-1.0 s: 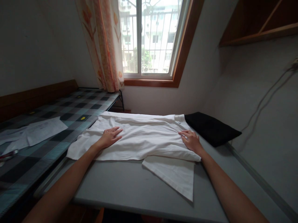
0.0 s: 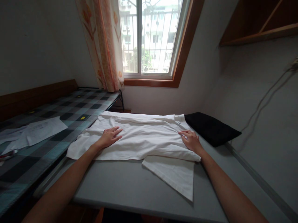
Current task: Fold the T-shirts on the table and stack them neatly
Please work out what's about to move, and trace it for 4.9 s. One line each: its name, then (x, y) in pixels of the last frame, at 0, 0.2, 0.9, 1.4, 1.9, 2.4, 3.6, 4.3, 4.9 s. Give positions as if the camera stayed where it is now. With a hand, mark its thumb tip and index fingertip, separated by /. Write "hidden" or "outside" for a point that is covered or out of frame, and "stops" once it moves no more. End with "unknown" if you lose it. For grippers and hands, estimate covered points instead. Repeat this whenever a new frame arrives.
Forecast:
left hand: (121, 136)/(122, 130) (121, 136)/(122, 130) (121, 136)/(122, 130) (120, 135)/(121, 131) (145, 144)/(146, 141) (158, 148)/(158, 145) (156, 153)/(163, 155) (154, 148)/(158, 151) (158, 143)/(161, 139)
right hand: (182, 136)/(178, 133) (182, 136)/(178, 133) (182, 136)/(178, 133) (183, 135)/(179, 133) (185, 133)/(181, 134) (184, 132)/(181, 132) (177, 137)/(177, 138) (182, 137)/(181, 139) (188, 148)/(182, 142)

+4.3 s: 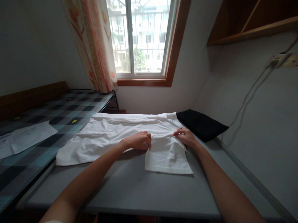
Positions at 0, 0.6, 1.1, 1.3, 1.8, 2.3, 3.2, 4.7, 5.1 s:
left hand: (147, 148)/(151, 150) (150, 142)/(153, 138) (149, 134)/(149, 138) (150, 133)/(149, 137) unknown
right hand: (173, 135)/(173, 136) (179, 145)/(174, 139) (179, 145)/(173, 138) (176, 141)/(173, 138) (176, 138)/(171, 134) (174, 135)/(171, 133) (175, 136)/(177, 139) (173, 129)/(173, 117) (174, 134)/(180, 140)

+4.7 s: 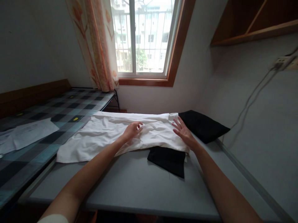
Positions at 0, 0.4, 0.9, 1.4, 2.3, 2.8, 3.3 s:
white T-shirt: (126, 131) (129, 128) (130, 132) (129, 136) stops
left hand: (142, 130)/(143, 127) (143, 138)/(141, 136) (141, 152)/(145, 144) (139, 164)/(145, 153) (64, 167)/(74, 161) (62, 161)/(69, 160) (60, 151)/(62, 148)
right hand: (174, 129)/(174, 117) (175, 134)/(181, 140) (182, 141)/(183, 144) (185, 144)/(187, 146) (194, 153)/(191, 148) (199, 146)/(194, 142) (197, 154)/(194, 152)

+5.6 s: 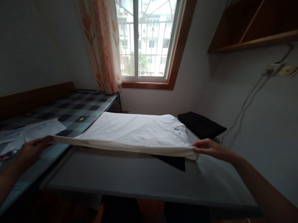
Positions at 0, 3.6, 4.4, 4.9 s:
left hand: (52, 139)/(52, 139) (80, 129)/(76, 130) (83, 122)/(79, 125) unknown
right hand: (193, 151)/(191, 152) (186, 140)/(187, 142) (180, 130)/(181, 131) (180, 134)/(181, 135)

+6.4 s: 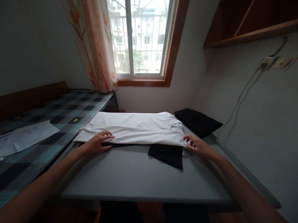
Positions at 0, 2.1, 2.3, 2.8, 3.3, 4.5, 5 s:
white T-shirt: (132, 129) (133, 137) (133, 138) (134, 136) (134, 135) (136, 140) (136, 139)
left hand: (110, 145)/(115, 138) (59, 151)/(63, 153) (72, 140)/(74, 141) (100, 137)/(98, 138) (99, 134)/(99, 135) (124, 129)/(126, 126) (123, 129)/(125, 126)
right hand: (186, 145)/(183, 141) (196, 158)/(196, 160) (188, 145)/(187, 146) (181, 140)/(183, 141) (182, 137)/(182, 138) (164, 112)/(164, 113) (161, 111)/(163, 113)

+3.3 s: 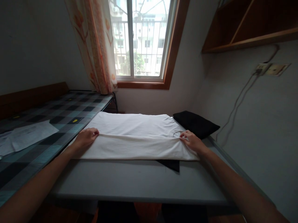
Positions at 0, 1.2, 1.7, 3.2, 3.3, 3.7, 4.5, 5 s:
white T-shirt: (133, 136) (135, 141) (135, 140) (135, 140) (135, 141) (133, 140) (132, 142) (135, 143)
left hand: (98, 135)/(99, 135) (123, 130)/(125, 127) (123, 130)/(125, 127) (123, 130)/(125, 127) (123, 130)/(125, 127) (123, 130)/(125, 127) (141, 114)/(140, 113) (144, 115)/(143, 111)
right hand: (180, 138)/(180, 139) (163, 114)/(163, 115) (160, 113)/(162, 115) (158, 110)/(157, 109) (159, 109)/(157, 107) (164, 128)/(163, 132) (162, 122)/(161, 120) (166, 116)/(165, 113)

